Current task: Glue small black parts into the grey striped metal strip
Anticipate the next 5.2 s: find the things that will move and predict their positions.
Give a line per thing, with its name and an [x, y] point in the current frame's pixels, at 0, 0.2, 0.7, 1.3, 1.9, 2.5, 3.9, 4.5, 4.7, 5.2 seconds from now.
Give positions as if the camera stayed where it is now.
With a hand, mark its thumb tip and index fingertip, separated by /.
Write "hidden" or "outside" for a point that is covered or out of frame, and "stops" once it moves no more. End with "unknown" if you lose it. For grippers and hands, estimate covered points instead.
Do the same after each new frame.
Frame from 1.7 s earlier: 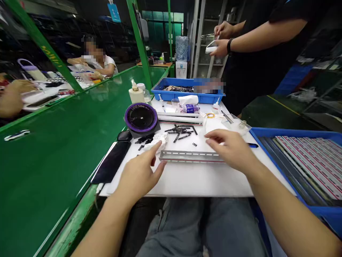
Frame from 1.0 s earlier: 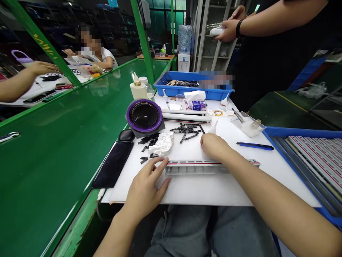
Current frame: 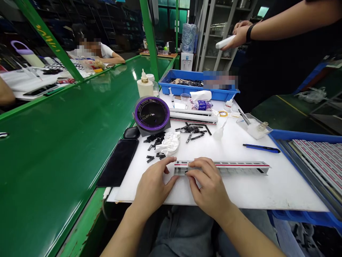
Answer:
grey metal strip with red stripe: [221, 168] [221, 168] [222, 167] [218, 167] [220, 164] [222, 163] [220, 158] [222, 161] [221, 161] [221, 164]
small black part: [186, 172] [186, 172] [186, 173] [178, 172] [179, 170] hidden hidden hidden hidden hidden
left hand: [176, 175]/[174, 159] [175, 174]/[171, 166] [175, 176]/[173, 162] [175, 177]/[173, 161] [175, 176]/[176, 175] [179, 172]/[180, 168] [179, 166]/[179, 165] [179, 168]/[179, 168] [178, 169]/[179, 170] [177, 170]/[180, 172]
right hand: [194, 176]/[186, 176] [193, 174]/[186, 174] [192, 176]/[185, 175] [183, 174]/[177, 174] [201, 178]/[194, 174] [200, 172]/[195, 172] [198, 161]/[194, 162] [199, 169]/[196, 169] [199, 170]/[195, 169] [200, 170]/[195, 172]

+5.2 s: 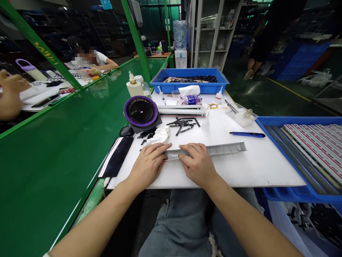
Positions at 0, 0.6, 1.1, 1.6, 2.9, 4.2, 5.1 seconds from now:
translucent white glue bottle: [206, 125] [206, 125] [206, 125] [206, 125] [206, 125] [183, 146] [180, 145]
left hand: [164, 159]/[168, 161] [164, 159]/[166, 159] [164, 159]/[165, 161] [165, 159]/[165, 159] [170, 163]/[167, 162] [171, 157]/[171, 154] [173, 157]/[169, 156]
right hand: [185, 158]/[181, 160] [183, 158]/[179, 158] [183, 156]/[179, 156] [183, 157]/[179, 157] [209, 127]/[217, 117] [170, 148]/[172, 150] [170, 144]/[173, 151]

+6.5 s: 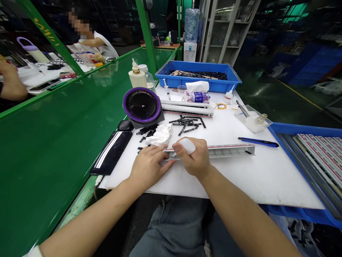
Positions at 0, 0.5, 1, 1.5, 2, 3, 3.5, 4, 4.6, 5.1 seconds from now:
grey metal strip with red stripe: [210, 151] [210, 152] [204, 154] [203, 154] [203, 153] [206, 157] [206, 157] [206, 156] [202, 152] [197, 154]
translucent white glue bottle: [186, 146] [188, 145] [238, 108] [217, 127] stops
thin applicator stick: hidden hidden hidden hidden [261, 112] [168, 162] [168, 162] outside [268, 109] hidden
right hand: [174, 145]/[178, 155] [176, 143]/[179, 153] [236, 107]/[236, 102] [215, 131]/[216, 124] [265, 108]/[266, 112] [174, 160]/[176, 167] [176, 159]/[176, 164] [336, 110]/[335, 124] [278, 101]/[279, 108] [221, 164]/[221, 149]

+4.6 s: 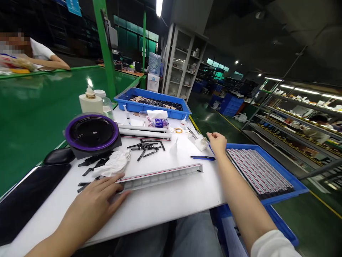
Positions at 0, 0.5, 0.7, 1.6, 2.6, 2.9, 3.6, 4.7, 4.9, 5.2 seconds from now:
grey metal strip with red stripe: [163, 176] [158, 179] [159, 180] [158, 178] [156, 179] [155, 180] [167, 177] [164, 173] stops
left hand: [129, 193]/[124, 191] [130, 193]/[125, 193] [131, 193]/[125, 193] [130, 194]/[124, 190] [123, 191]/[118, 192] [122, 194]/[120, 180] [143, 197]/[150, 178] [193, 170]/[198, 171] [194, 172]/[199, 171] [196, 173]/[199, 170]
right hand: [211, 131]/[213, 135] [179, 184]/[179, 170] [180, 181]/[178, 170] [179, 179]/[177, 167] [178, 181]/[178, 168] [178, 180]/[178, 168] [210, 175]/[205, 164] [208, 179]/[202, 162] stops

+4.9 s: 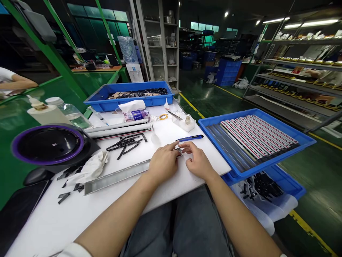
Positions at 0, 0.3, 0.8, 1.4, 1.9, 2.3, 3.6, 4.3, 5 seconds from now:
grey metal strip with red stripe: [138, 169] [138, 169] [138, 169] [139, 168] [138, 168] [118, 180] [98, 196] [88, 191] [100, 185]
small black part: hidden hidden hidden hidden hidden [56, 210] [37, 221] hidden hidden
translucent white glue bottle: [156, 139] [156, 139] [156, 139] [156, 139] [156, 139] [156, 139] [155, 137] [170, 123] [170, 133]
left hand: [174, 158]/[181, 155] [177, 159]/[181, 155] [179, 158]/[181, 155] [179, 158]/[181, 154] [177, 158]/[181, 156] [164, 163]/[168, 164] [151, 184]/[153, 184] [146, 172]/[151, 171] [150, 160]/[152, 159]
right hand: [190, 161]/[180, 146] [190, 161]/[180, 146] [190, 160]/[180, 147] [190, 159]/[180, 147] [190, 160]/[180, 147] [191, 158]/[183, 147] [151, 143]/[154, 125] [163, 125]/[163, 118] [161, 131]/[163, 139]

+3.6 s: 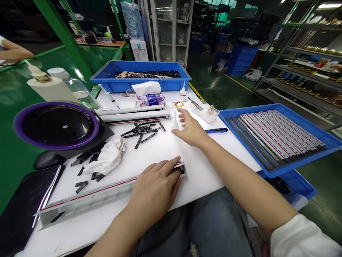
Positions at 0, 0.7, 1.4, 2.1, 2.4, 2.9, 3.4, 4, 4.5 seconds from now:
grey metal strip with red stripe: [122, 188] [112, 182] [121, 175] [120, 175] [121, 174] [121, 174] [122, 174] [117, 179] [117, 180]
small black part: [58, 216] hidden hidden [75, 203] [77, 203] [79, 202] [79, 201] [70, 208] [64, 214]
translucent white glue bottle: [176, 126] [199, 110] [206, 123] [194, 129] [193, 129] [193, 128] [195, 126] [194, 114] [184, 124]
left hand: [179, 179]/[178, 178] [171, 164]/[175, 164] [173, 151]/[173, 149] [173, 150]/[174, 149] [173, 150]/[174, 149] [173, 150]/[174, 149] [173, 150]/[174, 149] [172, 152]/[173, 151] [171, 154]/[174, 151]
right hand: [174, 132]/[177, 112] [192, 112]/[191, 103] [200, 119]/[195, 129] [184, 129]/[186, 137] [183, 129]/[185, 136] [185, 127]/[186, 136] [186, 125]/[188, 135] [190, 117]/[189, 111] [198, 114]/[198, 107]

